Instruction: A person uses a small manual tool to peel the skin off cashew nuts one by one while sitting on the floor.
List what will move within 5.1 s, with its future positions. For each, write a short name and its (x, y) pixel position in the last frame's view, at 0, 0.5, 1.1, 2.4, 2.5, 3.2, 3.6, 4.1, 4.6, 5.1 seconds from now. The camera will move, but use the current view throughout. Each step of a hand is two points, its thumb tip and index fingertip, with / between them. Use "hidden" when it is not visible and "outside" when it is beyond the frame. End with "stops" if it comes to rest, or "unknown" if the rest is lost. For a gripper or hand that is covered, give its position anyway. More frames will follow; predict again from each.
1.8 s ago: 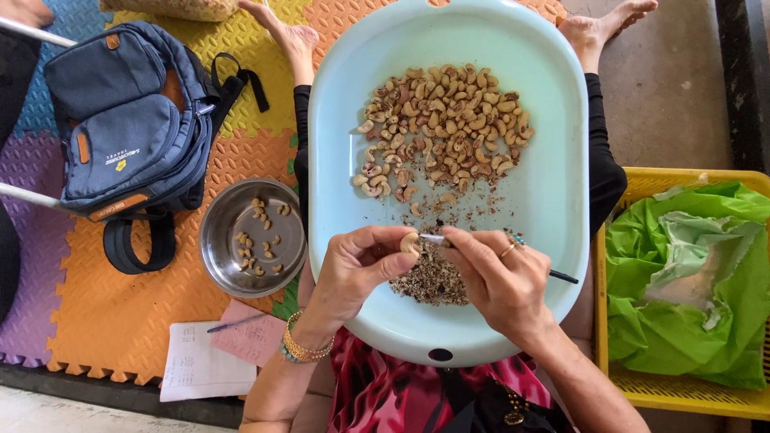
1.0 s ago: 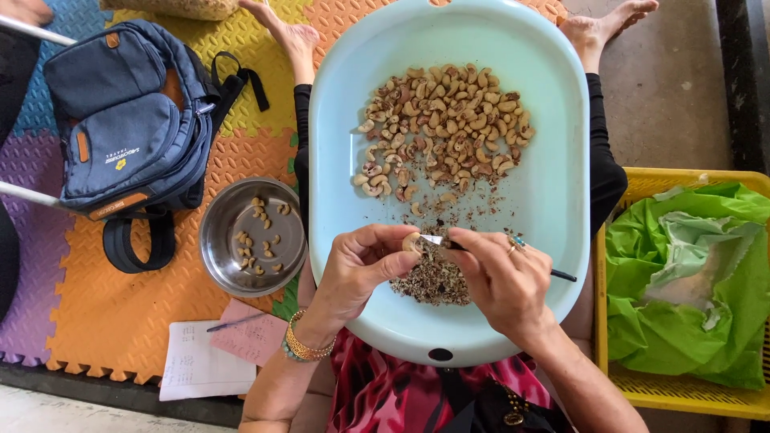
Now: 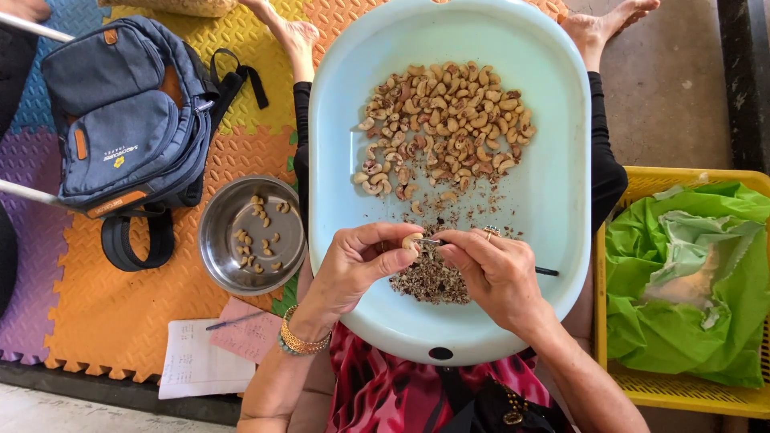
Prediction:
cashew nut: (411, 242) (411, 239) (414, 238) (416, 245) (416, 245) (414, 244) (414, 245) (414, 239) (430, 252) (431, 255)
left hand: (412, 258)/(416, 230) (412, 254)/(418, 229) (410, 252)/(421, 226) (415, 260)/(420, 229) (414, 258)/(420, 229) (410, 256)/(419, 228) (409, 255)/(419, 230) (407, 254)/(416, 226) (428, 267)/(435, 241) (431, 273)/(437, 241)

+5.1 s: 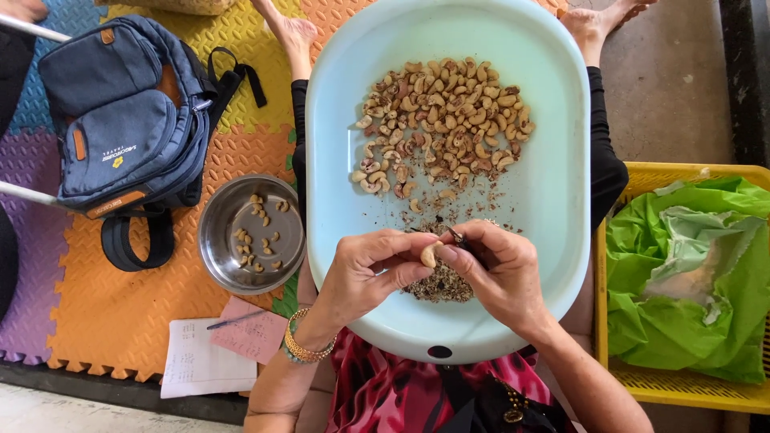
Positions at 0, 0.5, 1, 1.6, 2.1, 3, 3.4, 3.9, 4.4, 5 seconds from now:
cashew nut: (430, 254) (430, 246) (429, 245) (428, 249) (417, 238) (412, 239) stops
small black-handled peeling knife: (474, 250) (477, 247) (469, 237) (472, 240) (478, 255) (477, 267) stops
left hand: (429, 271)/(435, 240) (430, 259)/(436, 232) (416, 242)/(429, 242) (426, 262)/(428, 229) (417, 255)/(418, 222) (415, 256)/(410, 226) (414, 262)/(411, 229) (413, 265)/(413, 232) (406, 263)/(410, 235) (406, 254)/(413, 226)
right hand: (444, 250)/(442, 249) (442, 240)/(444, 240) (440, 238)/(440, 239) (439, 236)/(439, 238) (455, 248)/(436, 239) (440, 259)/(431, 242) (440, 258)/(433, 242) (440, 257)/(433, 244) (439, 257)/(430, 244) (447, 247)/(432, 235)

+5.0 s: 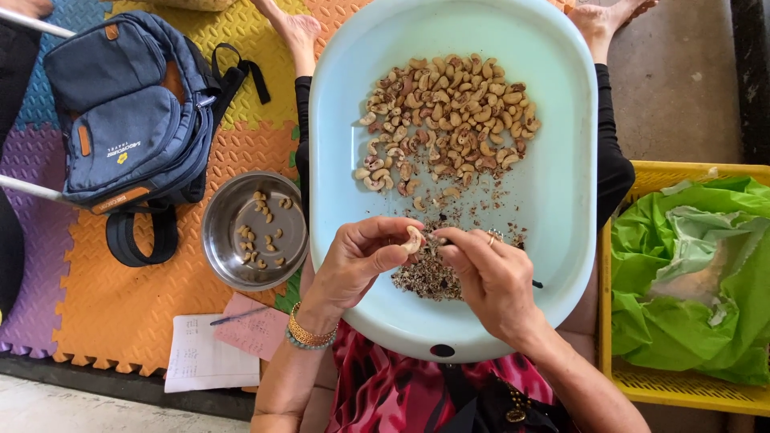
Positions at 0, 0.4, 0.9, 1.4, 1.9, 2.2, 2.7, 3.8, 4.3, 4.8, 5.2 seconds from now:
small black-handled peeling knife: (481, 260) (478, 264) (481, 261) (481, 262) (476, 263) (480, 263) (482, 263) (477, 264) (478, 262) (482, 252) (468, 243)
left hand: (407, 252)/(416, 223) (407, 248)/(410, 216) (411, 248)/(412, 220) (409, 248)/(412, 220) (412, 260)/(410, 223) (414, 263)/(412, 227) (413, 265)/(411, 229) (407, 249)/(408, 231) (410, 247)/(409, 232) (416, 255)/(415, 244) (418, 251)/(421, 239)

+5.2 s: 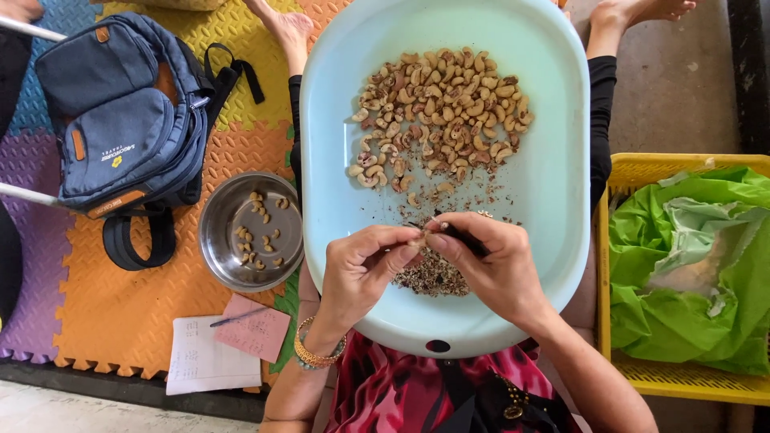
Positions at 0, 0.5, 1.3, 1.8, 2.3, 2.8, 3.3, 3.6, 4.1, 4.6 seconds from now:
cashew nut: (419, 239) (404, 221) (404, 222) (401, 223) (400, 231) (402, 220) (405, 222) (411, 234) (407, 221) (405, 220)
small black-handled peeling knife: (464, 239) (469, 250) (472, 252) (474, 251) (477, 249) (468, 252) (473, 251) (479, 246) (470, 254) (474, 253)
left hand: (415, 248)/(418, 236) (399, 238)/(396, 223) (401, 235)/(396, 227) (397, 236)/(394, 227) (400, 237)/(397, 229) (393, 233)/(392, 224) (401, 241)/(395, 233) (410, 245)/(407, 235) (402, 239)/(398, 228) (404, 240)/(398, 230)

